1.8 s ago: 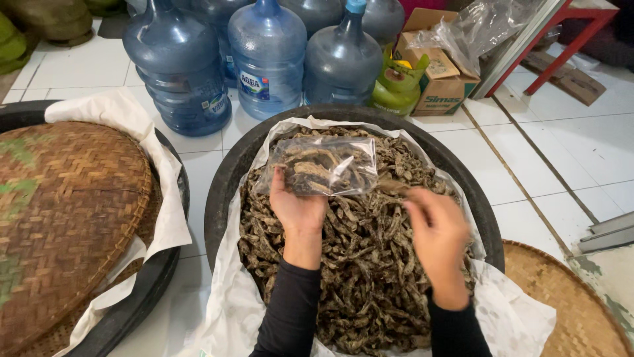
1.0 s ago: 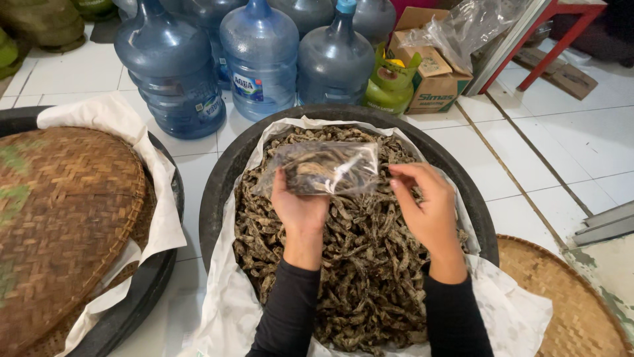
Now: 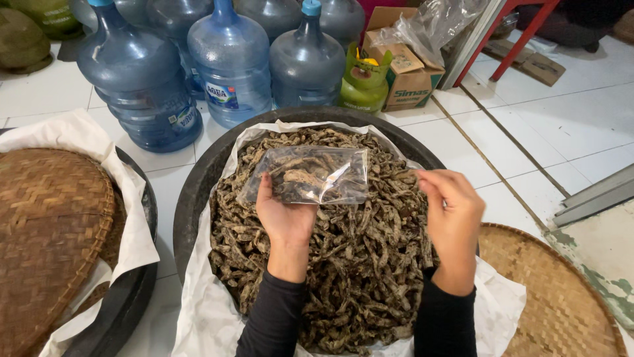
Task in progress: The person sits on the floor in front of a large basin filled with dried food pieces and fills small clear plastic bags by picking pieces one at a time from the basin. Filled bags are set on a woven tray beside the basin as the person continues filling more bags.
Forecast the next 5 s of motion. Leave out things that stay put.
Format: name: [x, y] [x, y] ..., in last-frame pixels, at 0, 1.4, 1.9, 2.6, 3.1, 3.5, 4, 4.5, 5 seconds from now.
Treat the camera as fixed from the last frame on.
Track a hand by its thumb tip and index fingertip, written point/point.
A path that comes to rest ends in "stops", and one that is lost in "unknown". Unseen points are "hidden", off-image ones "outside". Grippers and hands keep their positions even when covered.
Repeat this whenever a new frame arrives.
clear plastic bag of dried pieces: [309, 176] [340, 183] [356, 187] [332, 179] [294, 170] [304, 173] [344, 189] [289, 171] [302, 173]
left hand: [267, 175]/[283, 155] [295, 173]/[315, 158] [319, 172]/[345, 162] [289, 177]/[308, 162] [245, 179]/[261, 158] [261, 180]/[275, 160] [306, 178]/[324, 163] [250, 178]/[266, 159] [262, 174]/[279, 157]
right hand: [423, 180]/[422, 170] [405, 189]/[412, 187] [398, 193]/[397, 183] [386, 192]/[383, 178] [345, 219]/[336, 185] [352, 206]/[346, 191] [398, 191]/[395, 188] [350, 210]/[351, 188] [324, 215]/[329, 208]

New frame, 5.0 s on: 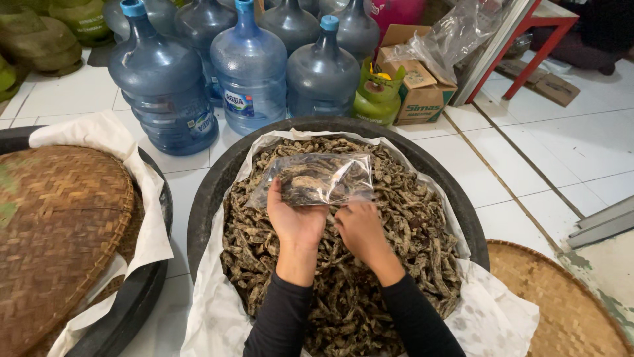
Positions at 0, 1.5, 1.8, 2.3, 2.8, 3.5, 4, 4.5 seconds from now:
clear plastic bag of dried pieces: [317, 179] outside outside outside stops
clear plastic bag with white label: hidden hidden hidden [174, 348] outside [353, 320] [364, 355] [293, 286]
left hand: [277, 180]/[294, 164] [207, 313]/[188, 305] [148, 342]/[132, 343] [164, 341]/[146, 349] outside [323, 319]/[330, 301] [337, 330]/[334, 351] [322, 324]/[306, 331]
right hand: [334, 224]/[339, 217] outside outside outside/[529, 345] [466, 329]/[482, 319] [393, 313]/[410, 286] [392, 305]/[403, 278] outside

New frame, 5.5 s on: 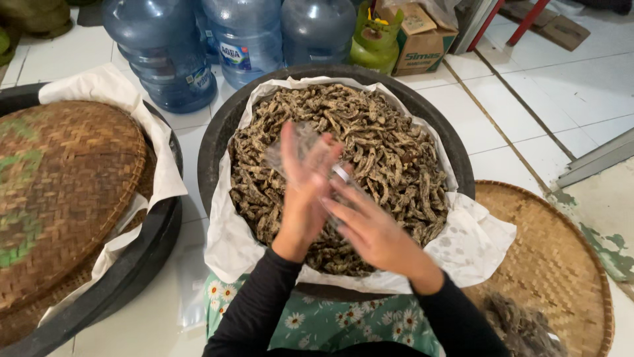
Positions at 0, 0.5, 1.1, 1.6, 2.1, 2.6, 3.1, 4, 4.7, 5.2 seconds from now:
clear plastic bag with white label: [315, 169] [300, 190] [296, 197] [296, 198] [300, 198] [302, 197] [303, 197] [297, 201] [309, 203] [293, 196]
bunch of dried food pieces: hidden [404, 163] [415, 153] [357, 179] [351, 194] [345, 172] [339, 162] [268, 194] [285, 200] [278, 199]
left hand: [316, 178]/[284, 129] [254, 188]/[264, 181] [244, 198]/[257, 193] [233, 206]/[251, 198] [228, 211]/[261, 200] [240, 208]/[268, 193] [242, 214]/[271, 197] [237, 197]/[250, 169] [264, 196]/[266, 173] [250, 200]/[260, 186]
right hand: [340, 228]/[333, 197] [377, 171]/[397, 145] [417, 153]/[421, 131] [379, 207]/[370, 192] [382, 225]/[371, 216] [347, 165]/[340, 141] [330, 156]/[344, 155] [343, 238]/[342, 234] [318, 219]/[313, 193] [404, 145]/[410, 127]

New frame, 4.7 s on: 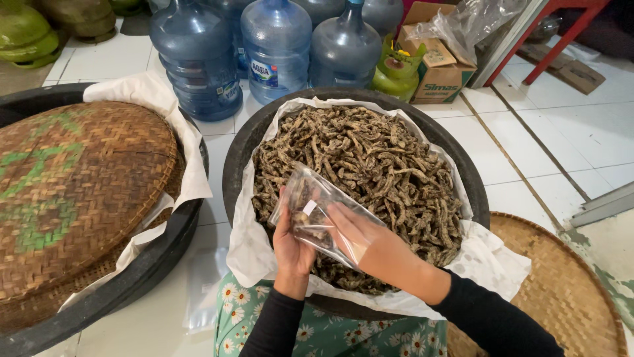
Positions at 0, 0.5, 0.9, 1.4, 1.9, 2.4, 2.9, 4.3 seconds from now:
clear plastic bag with white label: [327, 218] [309, 210] [310, 212] [338, 222] [343, 224] [336, 223] [334, 213] [321, 220]
curved dried food piece: hidden [435, 169] [417, 178] [352, 214] [350, 212] [329, 208] [326, 198] hidden
left hand: [283, 207]/[287, 185] [267, 210]/[279, 197] [266, 212]/[280, 197] [300, 215]/[312, 198] [304, 215]/[314, 195] [293, 216]/[311, 203] [291, 210]/[307, 197] [286, 220]/[298, 207]
right hand: [336, 234]/[334, 209] [422, 171]/[429, 154] [436, 192]/[442, 193] [369, 240]/[376, 243] [370, 242]/[376, 229] [407, 239]/[401, 228] [453, 238]/[461, 225] [413, 219]/[414, 207]

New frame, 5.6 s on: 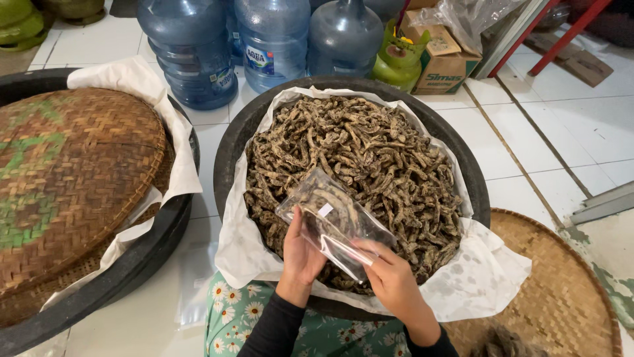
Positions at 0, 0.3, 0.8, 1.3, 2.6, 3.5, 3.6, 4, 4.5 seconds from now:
clear plastic bag with white label: [335, 223] [331, 218] [307, 213] [316, 206] [305, 210] [326, 218] [318, 215] [323, 216] [339, 219]
dried food piece: hidden hidden hidden [400, 215] [356, 215] hidden hidden hidden hidden
dried food piece: hidden hidden hidden hidden hidden hidden hidden [392, 219] [358, 227]
left hand: [296, 207]/[321, 198] [326, 221]/[330, 209] [280, 203]/[297, 193] [287, 203]/[299, 193] [291, 209]/[295, 201] [313, 218]/[320, 210] [302, 213]/[310, 205] [306, 213]/[312, 206] [325, 222]/[337, 215]
right hand: [361, 261]/[352, 249] [353, 266]/[335, 250] [403, 206]/[408, 200] [392, 216]/[403, 206] [355, 231]/[365, 214] [365, 247]/[366, 233] [395, 224]/[396, 216] [392, 227]/[399, 216] [369, 245]/[370, 237]

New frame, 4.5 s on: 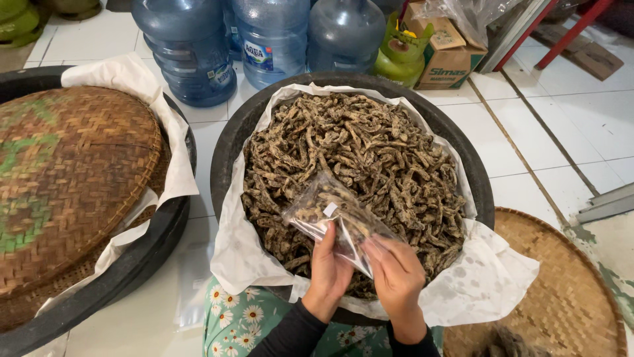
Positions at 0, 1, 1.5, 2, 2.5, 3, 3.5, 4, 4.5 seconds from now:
clear plastic bag with white label: [339, 222] [564, 355] hidden hidden hidden outside stops
empty clear plastic bag: hidden hidden hidden [197, 275] [182, 255] [365, 311] [353, 333] [313, 255] [364, 254]
left hand: [325, 222]/[338, 215] [120, 250]/[101, 251] [212, 261]/[156, 264] [181, 274]/[166, 268] [197, 293]/[174, 280] [351, 328]/[348, 310] [332, 312]/[318, 320] [334, 286]/[322, 283] [360, 332]/[365, 292]
right hand: [369, 247]/[371, 239] [570, 345]/[599, 331] unknown

